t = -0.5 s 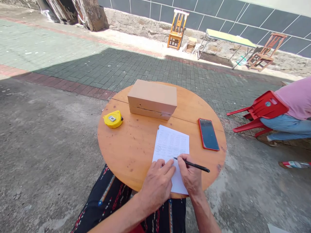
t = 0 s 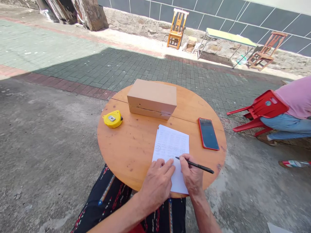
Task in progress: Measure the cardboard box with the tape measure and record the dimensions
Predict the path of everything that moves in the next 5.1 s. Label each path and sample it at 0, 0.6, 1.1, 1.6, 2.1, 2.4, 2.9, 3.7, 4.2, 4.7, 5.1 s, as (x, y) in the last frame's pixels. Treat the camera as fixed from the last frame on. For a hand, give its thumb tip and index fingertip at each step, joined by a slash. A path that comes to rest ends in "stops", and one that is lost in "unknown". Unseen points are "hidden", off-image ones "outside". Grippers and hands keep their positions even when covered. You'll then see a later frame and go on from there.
black pen: (195, 165) (196, 164) (194, 163) (194, 164) (196, 165) (196, 164) (195, 165) (197, 165) (196, 164) (196, 164) (205, 165)
right hand: (182, 157)/(179, 160) (182, 156)/(179, 159) (181, 156)/(179, 160) (181, 157)/(179, 161) (183, 157)/(180, 161) (182, 156)/(180, 160) (182, 157)/(179, 161) (184, 156)/(181, 160) (183, 157)/(180, 161) (183, 157)/(180, 161) (192, 154)/(189, 156)

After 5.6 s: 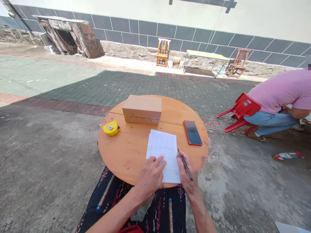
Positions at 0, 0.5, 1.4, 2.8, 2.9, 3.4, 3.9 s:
black pen: (185, 166) (189, 166) (188, 166) (180, 156) (180, 156) (183, 160) hidden
white paper sheets: (163, 155) (163, 155) (163, 155) (163, 155) (163, 155) (170, 154) (171, 154)
left hand: (158, 170)/(166, 163) (154, 172)/(158, 166) (153, 176)/(155, 169) (154, 176)/(156, 169) (158, 174)/(160, 167) (132, 134)/(131, 124) (124, 117)/(123, 108)
right hand: (180, 158)/(179, 152) (185, 159)/(182, 153) (184, 160)/(181, 154) (185, 158)/(182, 152) (184, 158)/(181, 152) (180, 140)/(180, 135) (156, 113)/(158, 111)

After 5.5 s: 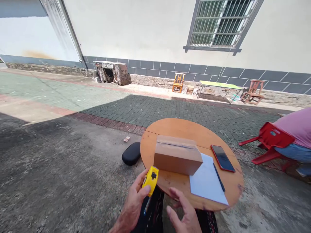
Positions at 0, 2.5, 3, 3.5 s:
yellow tape measure: (151, 181) (214, 143) (215, 145) (216, 146)
left hand: (149, 183)/(149, 169) (160, 137)/(157, 136) (160, 138)/(158, 142) (160, 138)/(157, 141)
right hand: (172, 207)/(172, 191) (216, 147)/(213, 140) unknown

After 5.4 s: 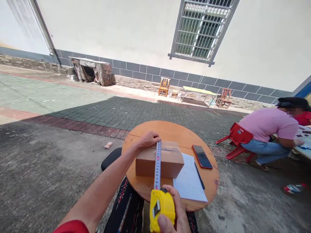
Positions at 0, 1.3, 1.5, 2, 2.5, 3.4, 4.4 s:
brown cardboard box: (159, 160) (161, 160) (162, 157) (154, 139) (153, 150) stops
yellow tape measure: hidden (181, 212) (186, 214) (180, 211) (168, 185) (158, 176) (162, 214)
left hand: (161, 140)/(158, 143) (160, 152)/(163, 145) (155, 165)/(161, 157) (151, 128)/(152, 130) (142, 134)/(144, 133) (137, 154)/(136, 146) (130, 153)/(130, 149)

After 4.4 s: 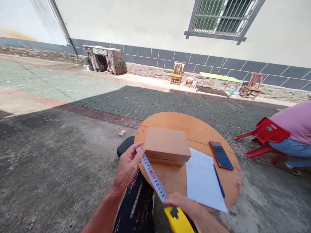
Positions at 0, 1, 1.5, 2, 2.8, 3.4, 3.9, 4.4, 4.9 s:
black pen: (219, 181) (219, 181) (219, 181) (226, 184) (237, 190) (280, 211) (275, 224) outside (263, 212)
brown cardboard box: (167, 146) (167, 146) (167, 146) (164, 134) (160, 135) stops
yellow tape measure: (179, 221) (168, 140) (166, 132) (164, 129) stops
white paper sheets: (204, 179) (204, 179) (204, 179) (204, 179) (200, 177) (197, 177) stops
left hand: (143, 149)/(143, 143) (144, 163)/(140, 149) (151, 144)/(146, 136) (147, 134)/(145, 128) (198, 204)/(203, 196) (199, 202)/(202, 196) (196, 202)/(200, 193) (195, 201)/(198, 191) (211, 193)/(217, 196)
right hand: outside/(167, 203) (167, 147)/(163, 134) (168, 137)/(167, 127) (193, 147)/(190, 142) (237, 186)/(232, 180) (278, 211)/(268, 203) (268, 216)/(257, 212) (276, 231)/outside (242, 196)/(237, 199)

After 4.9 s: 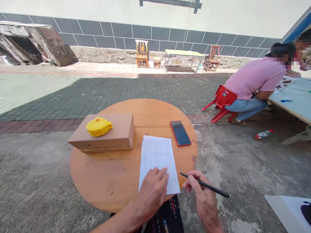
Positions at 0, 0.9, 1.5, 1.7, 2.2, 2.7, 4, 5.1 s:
black pen: (205, 184) (180, 163) (180, 163) (179, 163) (178, 163) (179, 163) (180, 163) (183, 164)
left hand: (163, 182)/(169, 181) (162, 175)/(167, 174) stops
right hand: (189, 175)/(186, 177) (171, 160)/(170, 164) (171, 159)/(169, 164) (171, 159)/(169, 164) (170, 159)/(169, 163) (170, 160)/(169, 166) (171, 159)/(169, 164) (174, 160)/(172, 164)

